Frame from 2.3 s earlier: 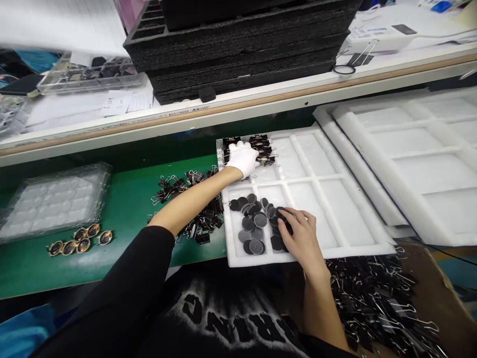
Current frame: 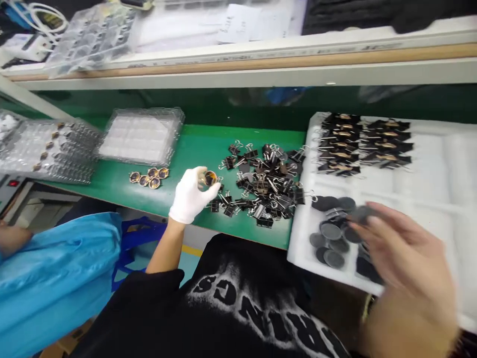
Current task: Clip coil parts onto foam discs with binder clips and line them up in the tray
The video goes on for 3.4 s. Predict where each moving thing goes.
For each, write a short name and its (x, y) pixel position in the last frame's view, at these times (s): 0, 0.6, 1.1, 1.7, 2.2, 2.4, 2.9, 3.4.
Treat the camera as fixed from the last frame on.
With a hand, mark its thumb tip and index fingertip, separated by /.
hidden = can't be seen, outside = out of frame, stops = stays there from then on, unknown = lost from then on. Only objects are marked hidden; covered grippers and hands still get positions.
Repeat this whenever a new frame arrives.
copper ring coil part: (208, 179) (307, 209) (298, 219) (300, 212) (297, 245) (303, 257) (360, 233) (293, 197)
dark grey foam disc: hidden (308, 216) (295, 222) (294, 212) (291, 240) (294, 250) (336, 224) (295, 195)
black binder clip: hidden hidden hidden (256, 181) (268, 222) (273, 229) (293, 222) (213, 146)
left hand: (216, 184)/(205, 169) (294, 217)/(306, 191) (290, 230)/(284, 211) (251, 174)/(240, 185) (272, 236)/(245, 219) (274, 239)/(250, 224) (285, 231)/(264, 223) (217, 143)/(199, 151)

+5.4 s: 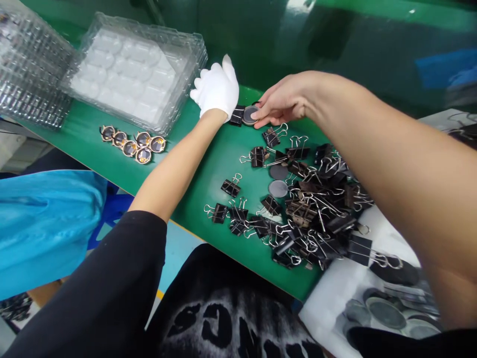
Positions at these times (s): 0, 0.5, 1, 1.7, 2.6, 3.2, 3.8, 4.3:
copper ring coil part: hidden (249, 116) (263, 89) (337, 162) (356, 245) (367, 234) (363, 238) (357, 252)
dark grey foam disc: hidden (249, 116) (262, 89) (337, 168) (358, 246) (371, 236) (364, 243) (358, 256)
black binder clip: (236, 116) (237, 116) (247, 94) (344, 177) hidden hidden (408, 251) (404, 267)
black binder clip: hidden hidden hidden (276, 139) (293, 204) (316, 215) (315, 236) (311, 235)
left hand: (226, 61)/(220, 70) (226, 60)/(221, 73) (234, 48)/(245, 84) (272, 128)/(253, 148) (295, 217)/(271, 204) (300, 217)/(264, 210) (309, 244)/(270, 225) (309, 252)/(269, 227)

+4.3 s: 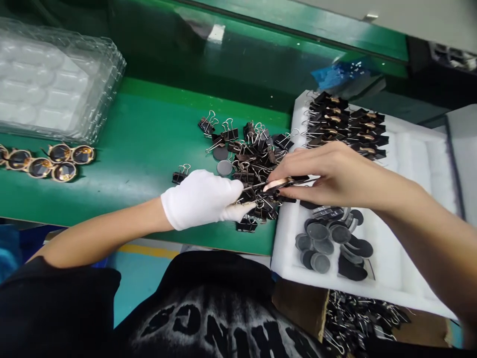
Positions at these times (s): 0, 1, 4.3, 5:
copper ring coil part: (275, 185) (258, 189) (375, 163) (375, 163)
copper ring coil part: hidden hidden (163, 136) (280, 208)
dark grey foam disc: (277, 188) (259, 194) hidden hidden
dark grey foam disc: hidden hidden (353, 217) (281, 212)
black binder clip: (298, 181) (280, 193) (389, 167) (389, 167)
black binder clip: (252, 193) (242, 187) (362, 162) (362, 162)
left hand: (254, 206)/(222, 200) (241, 193)/(237, 193) (168, 149)/(167, 131) (283, 231)/(286, 201)
right hand: (276, 192)/(267, 193) (264, 205)/(255, 194) (350, 216)/(353, 190) (275, 220)/(279, 204)

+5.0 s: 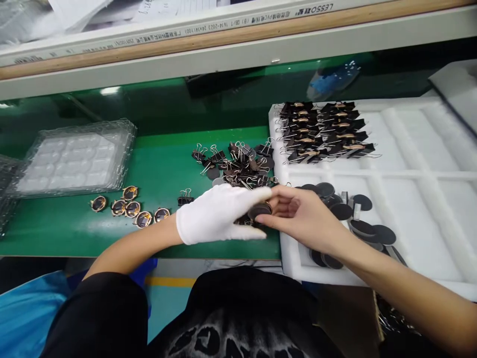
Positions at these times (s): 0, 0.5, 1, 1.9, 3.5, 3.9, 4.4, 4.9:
copper ring coil part: (259, 208) (210, 158) (226, 190) (228, 173) (234, 177) (227, 176) (234, 188) (234, 178)
dark grey foam disc: (260, 211) (223, 160) (240, 193) (233, 178) (236, 180) (228, 179) (232, 191) (234, 181)
black binder clip: hidden hidden (244, 175) (254, 178) (227, 166) (227, 177) (228, 191) (225, 176)
black binder clip: hidden hidden hidden hidden (282, 185) (252, 181) (248, 188) (254, 178)
left hand: (265, 227)/(265, 201) (227, 156)/(222, 163) (249, 196)/(249, 195) (240, 176)/(239, 177) (237, 168)/(237, 138) (250, 183)/(243, 158) (248, 195)/(237, 194) unknown
right hand: (251, 218)/(259, 205) (243, 158)/(261, 166) (249, 184)/(252, 163) (266, 175)/(268, 167) (287, 178)/(288, 187) (267, 179)/(266, 165) (256, 201)/(250, 177) (264, 181)/(261, 173)

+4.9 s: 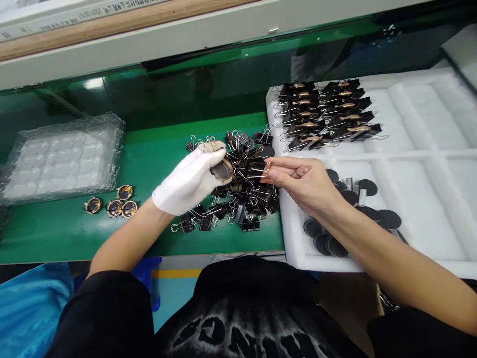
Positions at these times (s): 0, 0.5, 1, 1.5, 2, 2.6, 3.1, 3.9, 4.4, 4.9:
copper ring coil part: (233, 172) (233, 161) (230, 162) (248, 184) (415, 125) (372, 133) (373, 136) (360, 143) stops
copper ring coil part: (129, 209) (129, 209) (129, 209) (129, 209) (129, 209) (129, 209) (129, 209) (129, 209) (144, 220) (201, 191)
dark grey foam disc: (232, 175) (234, 161) (232, 164) (245, 189) (394, 133) (362, 138) (366, 141) hidden hidden hidden
black binder clip: (222, 170) (217, 151) (220, 155) (230, 178) (388, 131) (353, 137) (354, 140) hidden hidden (343, 147)
black binder clip: (254, 170) (251, 171) (248, 167) (276, 190) (446, 123) (393, 132) (393, 134) hidden hidden (377, 143)
right hand: (264, 172)/(262, 163) (262, 171)/(259, 164) (260, 170)/(260, 164) (276, 173)/(253, 171) (394, 140)/(389, 130) (368, 140)/(365, 130) (370, 141)/(366, 131) unknown

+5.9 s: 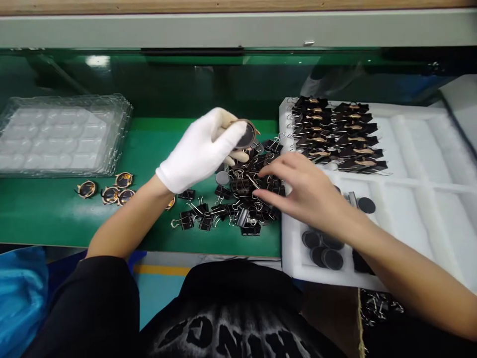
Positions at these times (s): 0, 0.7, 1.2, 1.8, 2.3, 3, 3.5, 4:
copper ring coil part: (244, 133) (253, 160) (270, 174) (253, 206) (249, 179) (250, 179) (248, 178) (253, 167)
dark grey foam disc: (244, 134) (254, 163) (273, 178) (253, 208) (250, 181) (253, 183) (251, 182) (254, 171)
black binder clip: (244, 185) (277, 158) (287, 160) (265, 189) (271, 177) (271, 183) (266, 184) (252, 155)
left hand: (249, 125)/(245, 133) (264, 166)/(263, 162) (280, 187)/(282, 180) (260, 217)/(258, 215) (258, 187)/(250, 184) (261, 189)/(255, 185) (265, 190)/(254, 183) (265, 165)/(259, 135)
right hand: (257, 188)/(260, 178) (292, 166)/(285, 167) (286, 165)/(286, 162) (266, 205)/(254, 181) (287, 175)/(281, 164) (284, 182)/(282, 175) (279, 181)/(277, 176) (268, 200)/(267, 188)

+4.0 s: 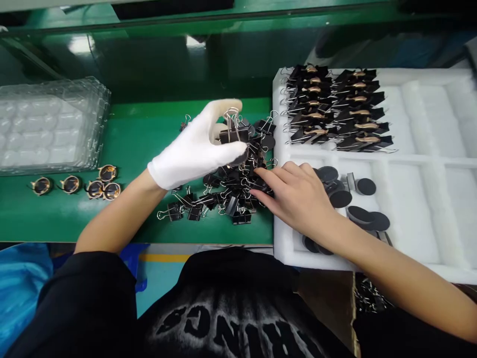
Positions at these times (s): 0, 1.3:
copper ring coil part: (237, 151) (240, 172)
left hand: (247, 147)/(242, 113) (257, 179)/(245, 175)
right hand: (257, 187)/(257, 174) (267, 192)/(263, 172)

